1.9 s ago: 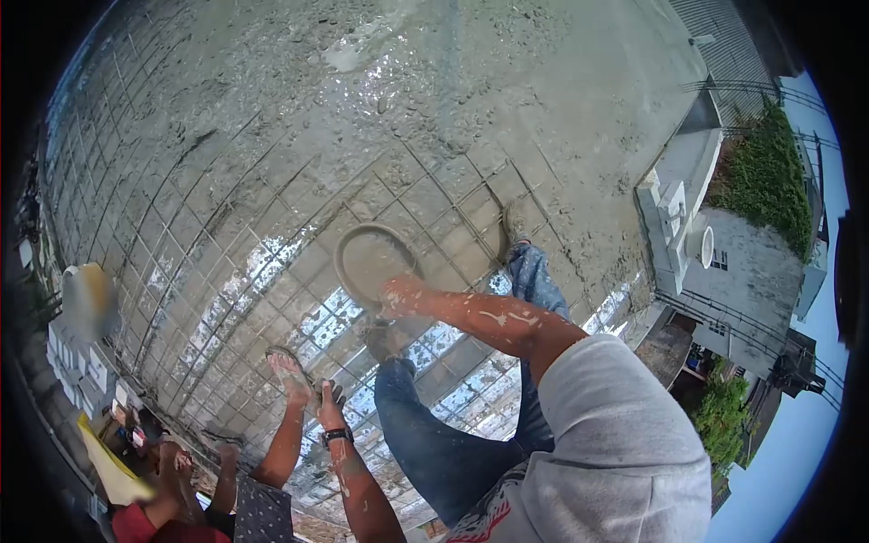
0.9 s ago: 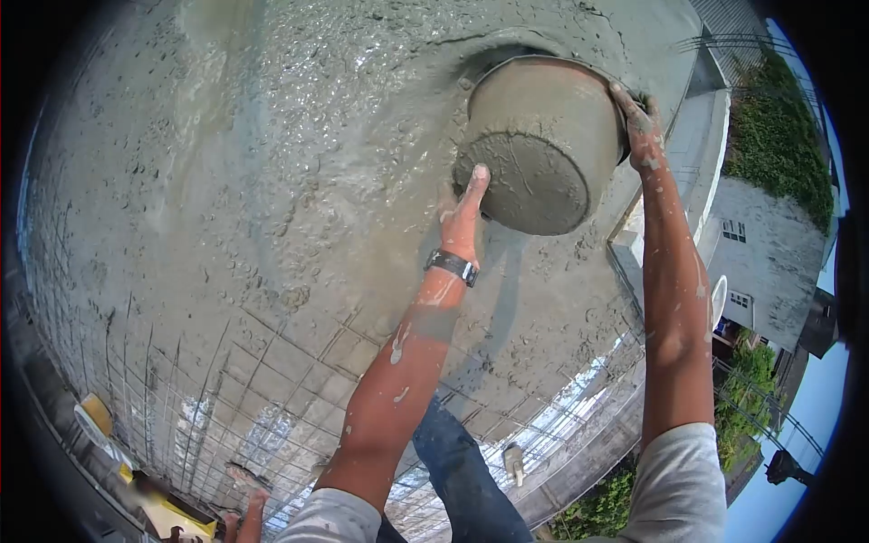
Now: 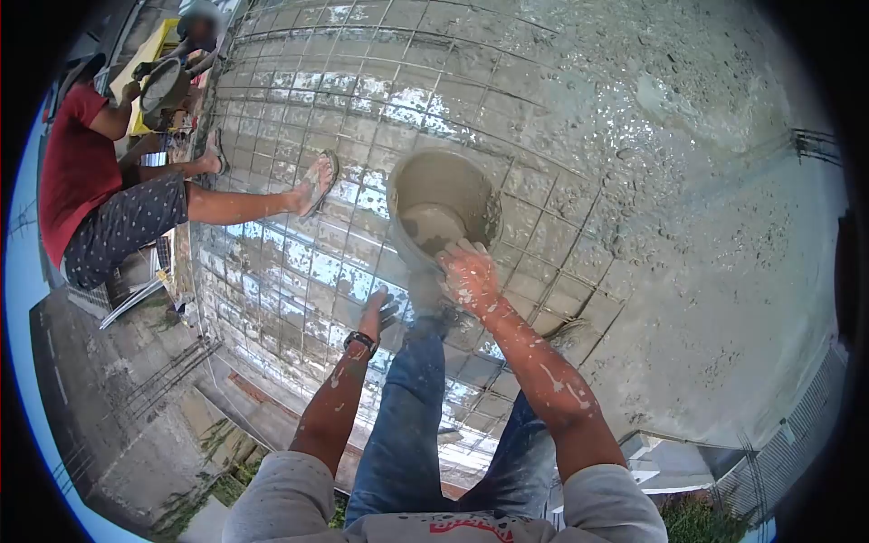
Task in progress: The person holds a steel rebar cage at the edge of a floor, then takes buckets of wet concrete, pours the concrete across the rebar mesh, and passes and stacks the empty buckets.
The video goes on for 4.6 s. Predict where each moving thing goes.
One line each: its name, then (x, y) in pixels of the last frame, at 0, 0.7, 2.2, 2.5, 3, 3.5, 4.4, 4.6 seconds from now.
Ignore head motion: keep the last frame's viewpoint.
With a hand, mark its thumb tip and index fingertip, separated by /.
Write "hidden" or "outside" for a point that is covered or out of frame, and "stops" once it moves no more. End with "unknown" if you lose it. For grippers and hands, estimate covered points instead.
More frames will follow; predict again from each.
cement-coated bucket: (443, 210) (373, 232) (373, 232) (373, 232) (373, 232) hidden hidden hidden
cement-coated bucket: (164, 90) (164, 90) (750, 430) (740, 422) (510, 311) (303, 240) (348, 301) (356, 301)
left hand: (379, 288)/(387, 288) (355, 287)/(353, 284) (707, 382)/(696, 375) (700, 382)/(689, 364) (402, 309)/(421, 307) (310, 278)/(338, 272) (354, 333)/(344, 345) (393, 337)/(373, 338)
right hand: (447, 274)/(445, 264) (346, 118)/(370, 90) (714, 419)/(707, 425) (701, 427)/(693, 422) (516, 332)/(522, 317) (390, 287)/(382, 276) (553, 298)/(573, 279) (617, 326)/(641, 311)

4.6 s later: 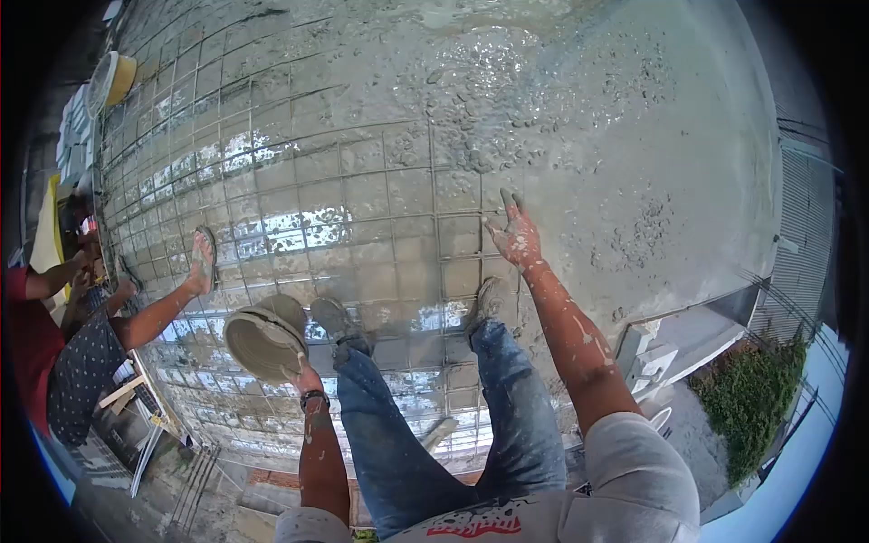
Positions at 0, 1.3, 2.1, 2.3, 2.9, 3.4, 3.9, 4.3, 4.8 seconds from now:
cement-coated bucket: hidden hidden (72, 248) (72, 248) (239, 255) (510, 301) (661, 296) (654, 288) (467, 249)
left hand: (303, 354)/(293, 364) (286, 325)/(279, 325) (363, 320)/(359, 306) (384, 330)/(390, 318) (312, 346)/(318, 342) (425, 276)/(442, 273) (638, 280)/(624, 280) (661, 286)/(645, 274) (405, 270)/(415, 255)
right hand: (486, 226)/(506, 197) (354, 275)/(365, 266) (380, 245)/(390, 245) (277, 233)/(289, 216) (275, 282)/(294, 268) (636, 314)/(637, 324) (680, 310)/(678, 319) (688, 302)/(679, 304) (548, 246)/(547, 246)

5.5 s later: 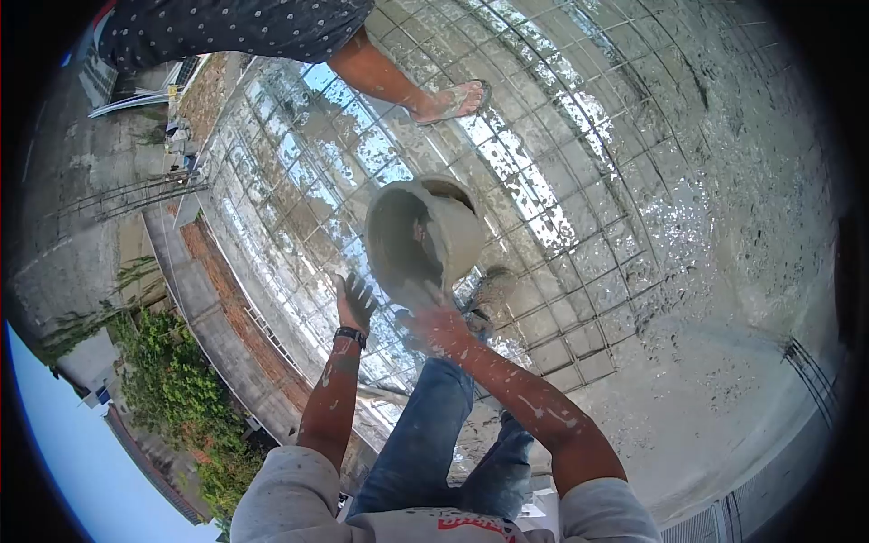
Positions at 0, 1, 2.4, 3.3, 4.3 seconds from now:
cement-coated bucket: (422, 240) (428, 227) (427, 230) (428, 222) (428, 222)
cement-coated bucket: hidden hidden (496, 9) (627, 334) (652, 497)
left hand: (339, 279)/(356, 275) (421, 265)/(401, 267) (409, 265)/(373, 254) (511, 303)/(514, 303) (658, 487)/(660, 474)
right hand: (416, 320)/(411, 306) (690, 416)/(690, 408) (593, 302)/(605, 297) (625, 388)/(616, 385) (649, 506)/(643, 503)

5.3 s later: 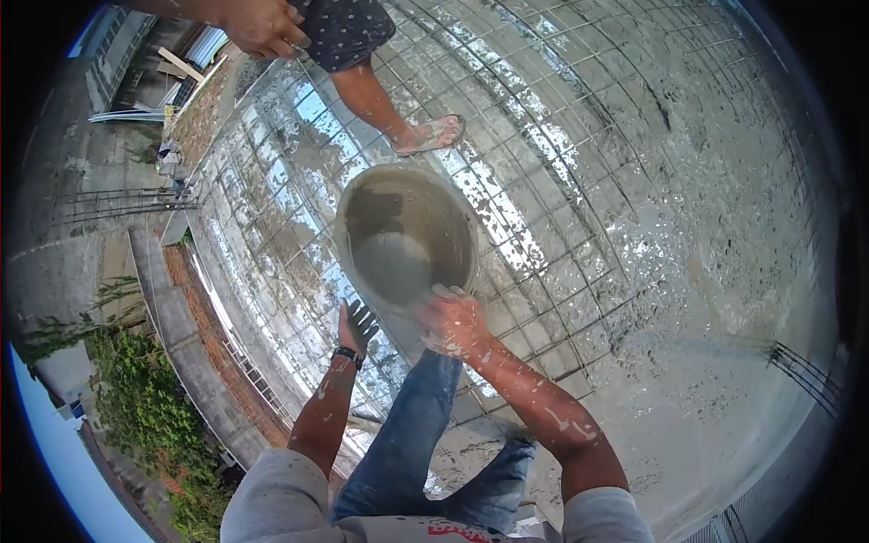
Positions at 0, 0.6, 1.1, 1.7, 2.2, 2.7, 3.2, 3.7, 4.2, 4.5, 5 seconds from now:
cement-coated bucket: (405, 238) (389, 260) (388, 252) (388, 247) (394, 241) stops
cement-coated bucket: hidden hidden hidden hidden hidden hidden hidden outside (560, 230) (561, 343) (594, 482)
left hand: (341, 303)/(361, 302) (383, 308)/(355, 303) (455, 298)/(436, 271) (471, 310)/(442, 276) (588, 409)/(594, 385) (635, 425)/(652, 398) (582, 434)/(584, 413) (520, 361)/(502, 342) (471, 322)/(472, 317) (481, 337)/(492, 341) (592, 437)/(589, 442)
right hand: (429, 326)/(424, 312) (487, 344)/(496, 325) (579, 368)/(587, 362) (609, 365)/(610, 351) (581, 426)/(589, 424) (580, 467)/(577, 466) (594, 431)/(593, 429) (593, 345)/(595, 343) (547, 229)/(566, 209) (617, 460)/(614, 456) (597, 525)/(591, 531)

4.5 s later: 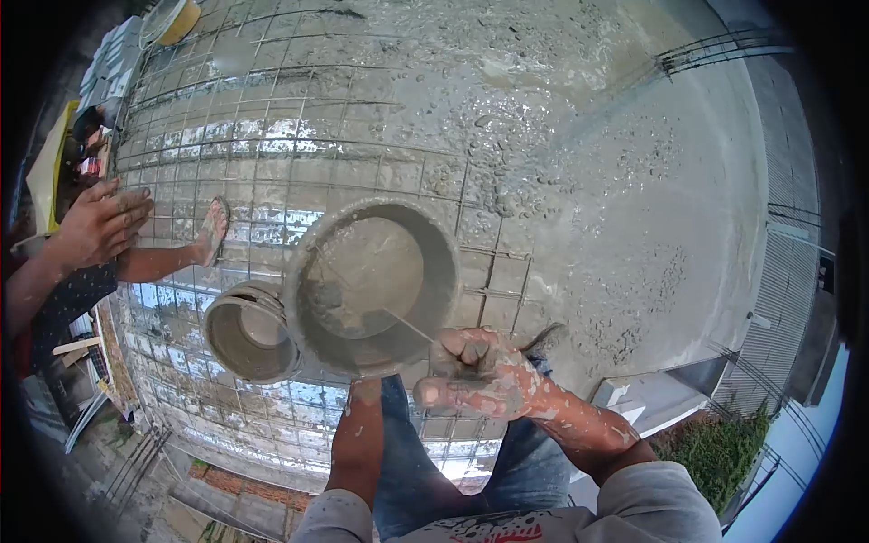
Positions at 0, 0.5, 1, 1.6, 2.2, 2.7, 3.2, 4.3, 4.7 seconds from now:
cement-coated bucket: (372, 285) (591, 325) (660, 346) (538, 294) (245, 315) (259, 352) (253, 338) stops
cement-coated red bucket: hidden hidden hidden hidden hidden hidden (95, 200) (558, 284) (717, 283)
left hand: (358, 332)/(375, 323) (569, 296)/(574, 300) (662, 336)/(650, 329) (561, 283)/(558, 284) (271, 400)/(286, 393) (238, 396)/(255, 390) (223, 370)/(214, 385) (510, 290)/(513, 284) (684, 289)/(672, 273)
right hand: (433, 382)/(454, 367) (655, 361)/(658, 370) (689, 361)/(683, 367) (627, 311)/(616, 306) (272, 385)/(262, 377) (275, 384)/(274, 379) (221, 315)/(204, 287) (627, 320)/(631, 324) (708, 304)/(707, 305)

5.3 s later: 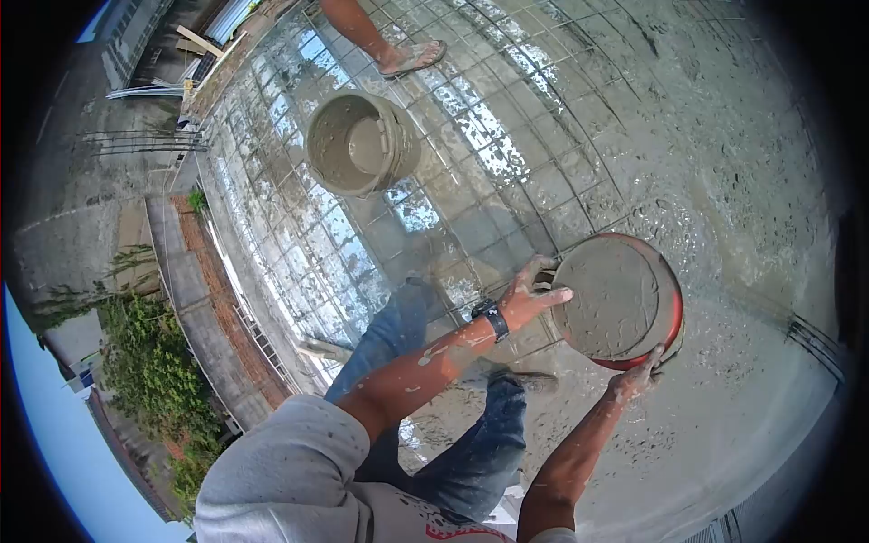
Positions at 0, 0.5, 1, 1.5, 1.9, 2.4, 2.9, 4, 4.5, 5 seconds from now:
cement-coated red bucket: (615, 300) (294, 117) (351, 100) hidden hidden hidden hidden hidden hidden hidden
stack of cement-coated buckets: hidden hidden (344, 132) (334, 96) (203, 126) (139, 86) (135, 67) (113, 81) (241, 103) (241, 103)
left hand: (569, 297)/(558, 268) (301, 182)/(312, 181) (342, 160)/(359, 162) (335, 119)/(346, 115) (199, 132)/(206, 140) (136, 92)/(144, 98) (130, 65)/(134, 72) (118, 99)/(122, 103) (143, 121)/(148, 125) (140, 91)/(144, 96)
right hand: (661, 349)/(663, 356) (290, 117)/(291, 101) (366, 133)/(364, 129) (330, 58)/(354, 61) (210, 98)/(225, 93) (136, 65)/(155, 54) (137, 46)/(148, 39) (105, 84)/(107, 73) (163, 67)/(171, 62) (144, 62)/(151, 61)

